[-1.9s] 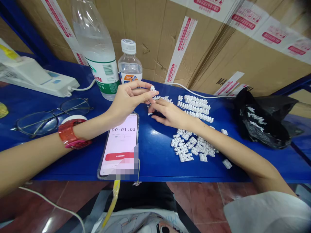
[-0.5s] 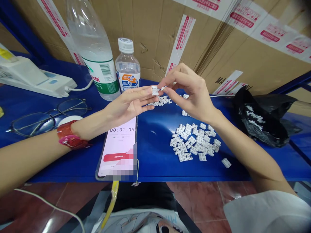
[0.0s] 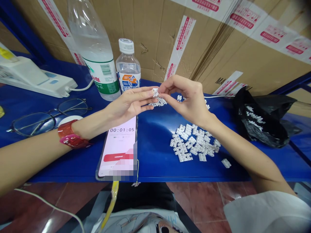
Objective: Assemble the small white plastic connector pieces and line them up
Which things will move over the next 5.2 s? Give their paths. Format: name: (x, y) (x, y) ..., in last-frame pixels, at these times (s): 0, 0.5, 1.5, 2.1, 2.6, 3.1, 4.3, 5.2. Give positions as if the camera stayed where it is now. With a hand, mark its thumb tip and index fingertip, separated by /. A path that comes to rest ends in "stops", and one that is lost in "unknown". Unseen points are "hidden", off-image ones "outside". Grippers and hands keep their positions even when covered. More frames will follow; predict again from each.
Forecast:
white plastic connector housing: (155, 93) (156, 95) (174, 103) (179, 103) (179, 103) (179, 103) hidden hidden
white plastic connector housing: hidden hidden hidden hidden (180, 125) (160, 99) (151, 88) (153, 94)
left hand: (156, 93)/(160, 90) (159, 95)/(160, 96) (159, 97)/(159, 99) (157, 101)/(160, 100) (157, 101)/(159, 100) (165, 106)/(165, 107) (156, 90)/(157, 89) (161, 99)/(157, 94)
right hand: (158, 95)/(157, 96) (157, 96)/(155, 94) (175, 103)/(174, 103) (176, 129)/(176, 126) (182, 128)/(180, 127) (162, 104)/(162, 101) (154, 111)/(151, 113) (160, 92)/(163, 93)

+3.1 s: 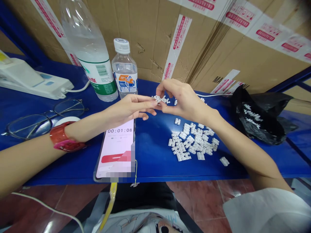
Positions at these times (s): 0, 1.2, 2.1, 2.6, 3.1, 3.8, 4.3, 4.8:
white plastic connector housing: (157, 99) (148, 88) (150, 94) (152, 96) (151, 96) (154, 96) (152, 94) (148, 87)
left hand: (162, 106)/(163, 107) (153, 90)/(154, 89) (158, 99)/(154, 94) (161, 101)/(155, 95) (160, 102)/(153, 95) (157, 103)/(158, 95) (158, 101)/(159, 92) (153, 91)/(152, 83)
right hand: (159, 104)/(159, 101) (152, 111)/(149, 113) (157, 92)/(160, 93) (156, 94)/(158, 95) (153, 95)/(156, 96) (151, 95)/(156, 102) (151, 92)/(158, 102) (158, 99)/(155, 101)

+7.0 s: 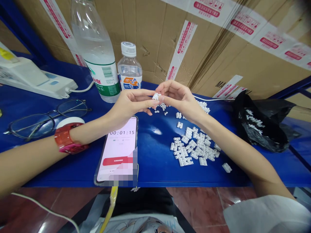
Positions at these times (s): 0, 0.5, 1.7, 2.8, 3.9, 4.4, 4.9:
white plastic connector housing: (156, 97) (160, 110) (159, 99) (174, 107) hidden hidden hidden
white plastic connector housing: (180, 125) (180, 125) (180, 125) (180, 125) (161, 101) (157, 97) (156, 97)
left hand: (161, 104)/(161, 96) (162, 119)/(166, 115) (163, 107)/(164, 109) (163, 109)/(164, 112) (164, 105)/(163, 108) (160, 98)/(162, 100) (159, 97)/(163, 99)
right hand: (158, 98)/(157, 93) (161, 112)/(157, 111) (159, 101)/(160, 103) (174, 109)/(173, 108) (159, 108)/(160, 104) (170, 115)/(165, 117) (173, 117)/(172, 116)

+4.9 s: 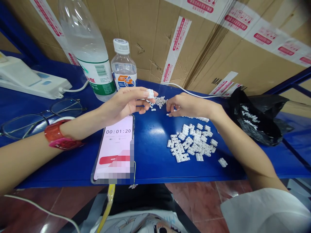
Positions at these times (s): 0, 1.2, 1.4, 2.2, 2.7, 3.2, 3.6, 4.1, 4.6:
tiny white plastic insert: (168, 114) (155, 93) (155, 92) hidden hidden hidden hidden hidden hidden
left hand: (153, 94)/(158, 96) (157, 102)/(158, 100) (157, 102)/(157, 100) (157, 99)/(157, 100) (159, 103)/(158, 101) (153, 101)/(154, 95) stops
right hand: (170, 115)/(168, 114) (153, 94)/(157, 94) (151, 94)/(156, 94) (155, 97)/(149, 95) (154, 98)/(148, 97) (153, 108)/(151, 111) (157, 106)/(155, 108) (159, 92)/(154, 94) (156, 98)/(150, 101)

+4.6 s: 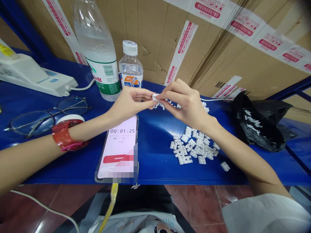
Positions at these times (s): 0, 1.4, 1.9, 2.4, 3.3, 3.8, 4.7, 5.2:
white plastic connector housing: (155, 98) (155, 101) (157, 98) (159, 93) (163, 94) (173, 91) (178, 104) (178, 104)
left hand: (159, 104)/(160, 99) (162, 106)/(160, 104) (163, 100)/(161, 99) (163, 100)/(164, 93) (162, 99)/(165, 93) (161, 103)/(164, 94) (162, 105)/(163, 109) (161, 103)/(162, 108)
right hand: (162, 99)/(156, 102) (161, 99)/(155, 101) (161, 99)/(152, 95) (158, 98)/(156, 88) (160, 103)/(156, 84) (172, 95)/(171, 93) (177, 140)/(175, 134) (172, 141)/(172, 134)

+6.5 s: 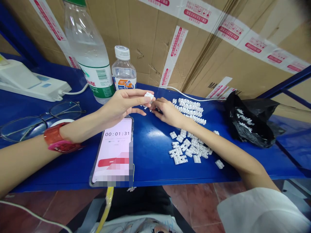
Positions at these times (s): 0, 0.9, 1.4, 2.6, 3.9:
white plastic connector housing: (149, 96) (151, 101) (151, 101) (144, 90) (147, 94)
tiny white plastic insert: hidden (156, 90) (150, 99) hidden hidden
left hand: (153, 99)/(154, 96) (156, 105)/(155, 101) (156, 106)/(155, 104) (151, 93)/(149, 93) (152, 99)/(150, 96)
right hand: (155, 110)/(151, 112) (162, 90)/(157, 92) (156, 98)/(151, 101) (156, 105)/(156, 106) (155, 112)/(148, 111)

